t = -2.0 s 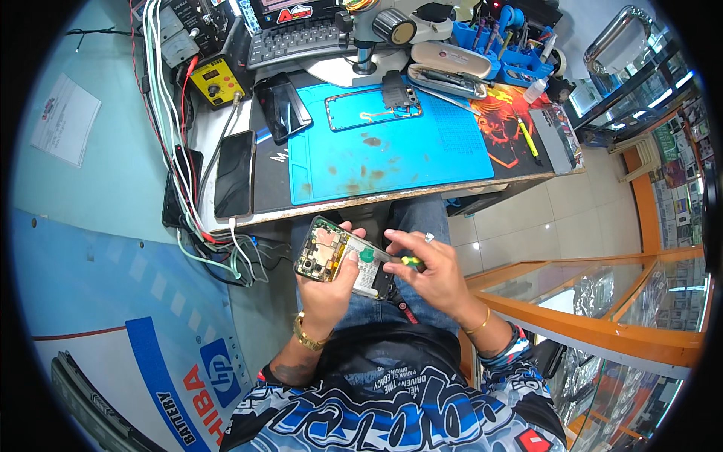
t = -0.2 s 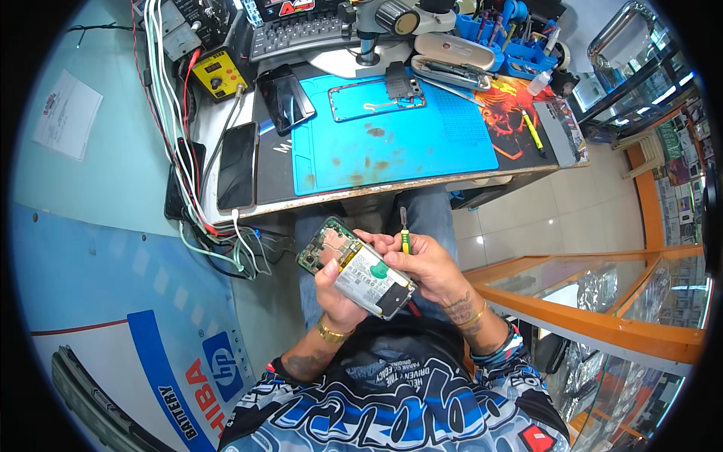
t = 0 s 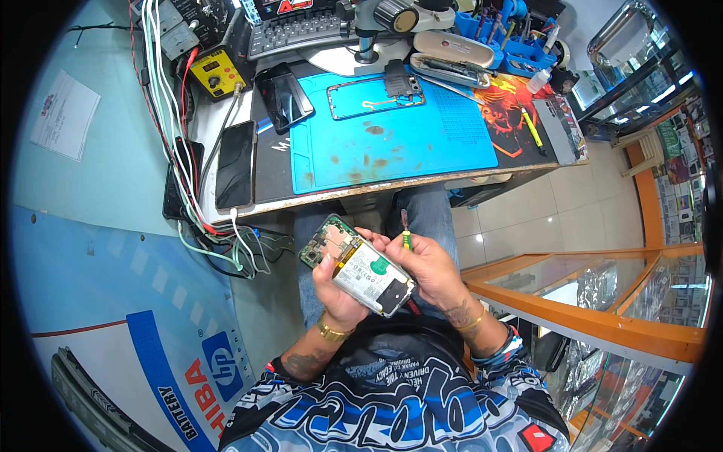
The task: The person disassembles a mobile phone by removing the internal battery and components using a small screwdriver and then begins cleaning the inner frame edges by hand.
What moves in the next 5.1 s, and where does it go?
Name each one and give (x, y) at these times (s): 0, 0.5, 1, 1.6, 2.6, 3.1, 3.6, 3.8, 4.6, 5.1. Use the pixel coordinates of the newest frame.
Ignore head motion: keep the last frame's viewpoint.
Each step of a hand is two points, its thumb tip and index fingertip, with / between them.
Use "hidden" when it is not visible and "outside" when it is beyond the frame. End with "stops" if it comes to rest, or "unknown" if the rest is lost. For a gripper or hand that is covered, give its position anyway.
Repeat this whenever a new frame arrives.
phone chassis with circuit board: (356, 266) (354, 263) (357, 267) (355, 268) (359, 278) (366, 289) (367, 311) (366, 294) (369, 282) (362, 240)
white phone battery: (367, 275) (363, 270) (368, 275) (367, 275) (372, 287) (378, 301) (379, 318) (382, 305) (385, 302) (393, 256)
small green and yellow screwdriver: (406, 235) (434, 291) (435, 283) (429, 289) (441, 271) (441, 287) (432, 295) (442, 300) (435, 284) (430, 271)
left hand: (317, 255)/(364, 236) (303, 249)/(364, 232) (306, 256)/(366, 236) (308, 261)/(367, 237) (334, 267)/(381, 257) (340, 287)/(393, 281) (358, 324)/(401, 308) (351, 305)/(397, 286) (356, 273)/(376, 259) (356, 242)/(359, 204)
right hand: (391, 245)/(382, 248) (435, 280)/(423, 254) (408, 282)/(414, 269) (403, 281)/(409, 272) (413, 279)/(409, 277) (418, 298)/(413, 297) (421, 309)/(415, 309) (415, 304)/(409, 303) (390, 310)/(394, 296) (407, 253)/(417, 243)

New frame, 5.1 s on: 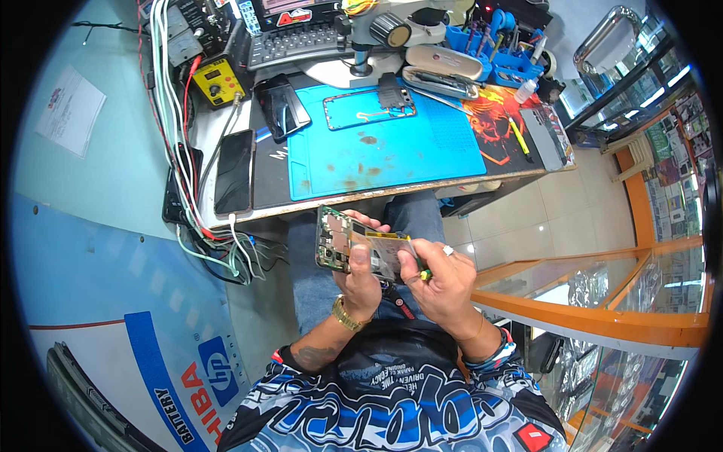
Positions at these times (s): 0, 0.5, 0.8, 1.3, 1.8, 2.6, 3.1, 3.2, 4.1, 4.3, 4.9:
phone chassis with circuit board: (357, 244) (346, 257) (353, 254) (361, 254) (360, 252) (360, 257) (353, 252) (351, 252) (356, 265) stops
white phone battery: (387, 255) (526, 152) (509, 135) (502, 137) stops
small green and yellow screwdriver: (423, 272) (552, 162) (527, 132) (430, 256) (383, 269) (407, 263) (385, 278) (380, 282) (398, 293) (402, 294) (416, 279)
left hand: (351, 245)/(353, 210) (284, 234)/(360, 222) (292, 227)/(369, 218) (305, 229)/(371, 215) (323, 246)/(373, 220) (312, 232)/(366, 217) (307, 251)/(352, 214) (306, 249)/(354, 215) (310, 235)/(373, 231) stops
right hand: (400, 255)/(409, 246) (541, 147)/(542, 143) (520, 128)/(525, 125) (399, 246)/(406, 223) (355, 273)/(354, 231) (376, 268)/(376, 228) (360, 307)/(363, 234) (361, 303)/(358, 238) (377, 297)/(366, 247) (381, 294)/(378, 242) (394, 281)/(407, 228)

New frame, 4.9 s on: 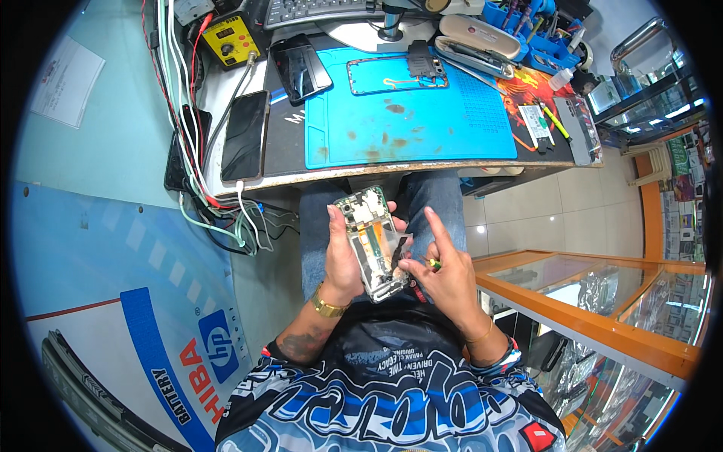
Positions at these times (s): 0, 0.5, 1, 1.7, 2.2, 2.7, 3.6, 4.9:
phone chassis with circuit board: (374, 243) (389, 255) (389, 258) (396, 262) (394, 256) (381, 257) (384, 276) (417, 252)
small green and yellow screwdriver: (434, 263) (418, 261) (413, 269) (422, 262) (414, 265) (412, 265) (408, 266) (470, 256)
phone display panel: hidden hidden hidden hidden hidden hidden (370, 278) (374, 296)
left hand: (322, 206)/(392, 205) (341, 221)/(409, 216) (353, 226)/(412, 219) (360, 220)/(416, 222) (360, 215)/(412, 220) (340, 212)/(392, 222) (386, 293)/(372, 256) (364, 312)/(370, 306)
right hand: (410, 263)/(430, 208) (395, 252)/(393, 240) (397, 255)/(392, 242) (402, 258)/(402, 237) (400, 270)/(407, 260) (396, 319)/(396, 288) (391, 284)/(385, 271) (459, 254)/(454, 257)

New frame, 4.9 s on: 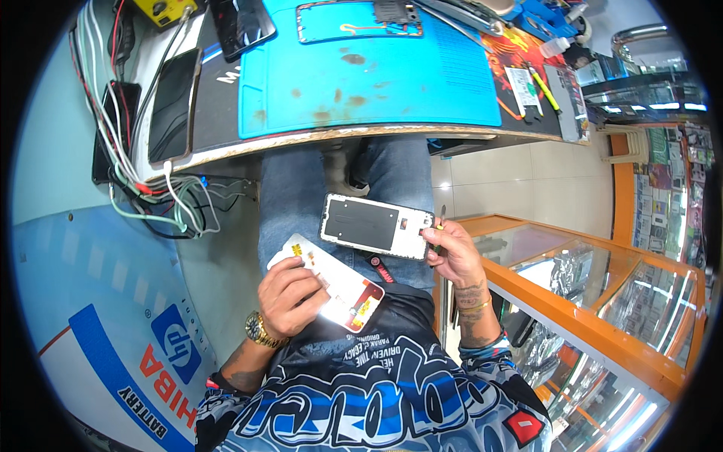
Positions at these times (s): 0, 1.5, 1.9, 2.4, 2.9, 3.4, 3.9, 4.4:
phone chassis with circuit board: (377, 226) (391, 221) (386, 213) (393, 219) (401, 223) (396, 220) (391, 222) (385, 225)
phone display panel: (330, 282) (547, 99) (546, 90) (574, 109) (574, 101) stops
grey phone back cover: (563, 103) (563, 103) (563, 103) (563, 103) (563, 103) (550, 82) (583, 124) (547, 95)
left hand: (321, 298)/(326, 292) (534, 86)/(546, 87) (527, 80)/(537, 80) (569, 108)/(574, 106) (550, 96)/(552, 89) (548, 135)/(553, 116) (564, 167)/(576, 159) (536, 151)/(558, 140)

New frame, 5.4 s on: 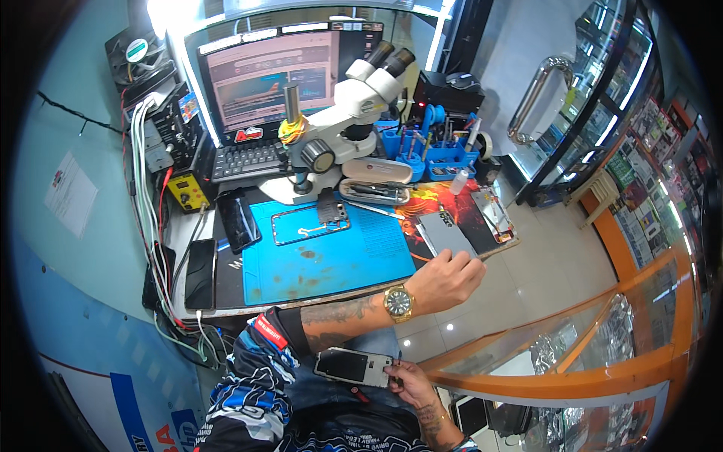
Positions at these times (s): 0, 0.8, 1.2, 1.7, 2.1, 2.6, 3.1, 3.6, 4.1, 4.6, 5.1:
phone chassis with circuit board: (354, 366) (365, 367) (360, 367) (358, 365) (363, 363) (320, 336) (268, 317) (274, 318) (265, 298) (281, 299) (273, 300)
small green and yellow screwdriver: (399, 364) (404, 365) (402, 364) (402, 365) (396, 352) (386, 328) (382, 314) (379, 301) (376, 289) (330, 344) (276, 358)
grey phone back cover: (445, 238) (455, 225) stops
left hand: (467, 277)/(477, 262) (474, 257)/(467, 245) (459, 257)/(456, 245) (435, 255)/(431, 222) (430, 266)/(426, 228) (283, 375)/(285, 301) (281, 341)/(241, 302) (301, 341)/(245, 314) (223, 321)/(242, 304) (231, 314)/(273, 305) (225, 319)/(272, 299)
right hand: (385, 368)/(388, 370) (391, 368)/(391, 369) (390, 368)/(389, 370) (390, 366)/(389, 370) (396, 367)/(397, 369) (370, 323)/(362, 325) (349, 283)/(341, 271) (347, 268)/(344, 258) (383, 303)/(383, 287) (304, 336)/(300, 317) (257, 351)/(253, 331)

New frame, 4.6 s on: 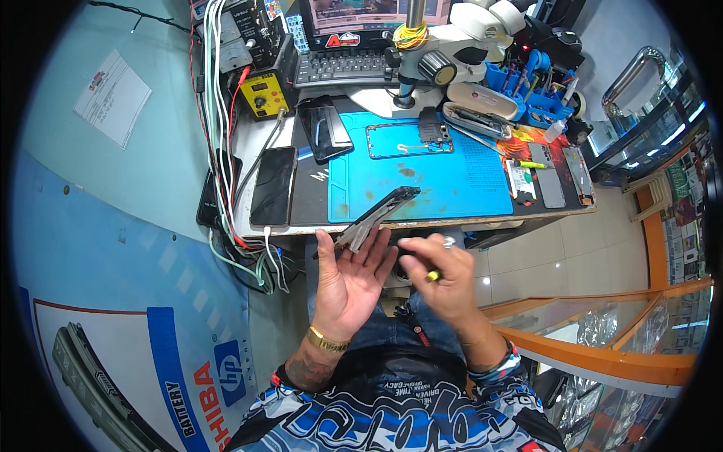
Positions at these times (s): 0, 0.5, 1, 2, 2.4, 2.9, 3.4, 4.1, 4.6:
phone chassis with circuit board: (376, 218) (367, 218) (362, 215) (371, 241) (375, 243) (375, 243) (373, 241) (369, 245) (388, 249)
small green and yellow screwdriver: (432, 275) (365, 286) (373, 274) hidden hidden hidden hidden hidden hidden
left hand: (315, 231)/(364, 224) (305, 237)/(367, 218) (301, 236)/(362, 216) (403, 268)/(339, 248) (411, 270)/(347, 251) (411, 270)/(346, 251) (408, 266)/(346, 244) (405, 271)/(342, 245) (410, 284)/(363, 237)
right hand: (401, 262)/(404, 240) (343, 277)/(343, 252) (351, 270)/(359, 245) (419, 215)/(413, 201) (420, 214)/(416, 202) (419, 212)/(413, 201) (417, 212)/(410, 199) (393, 198)/(385, 189) (433, 215)/(426, 205)

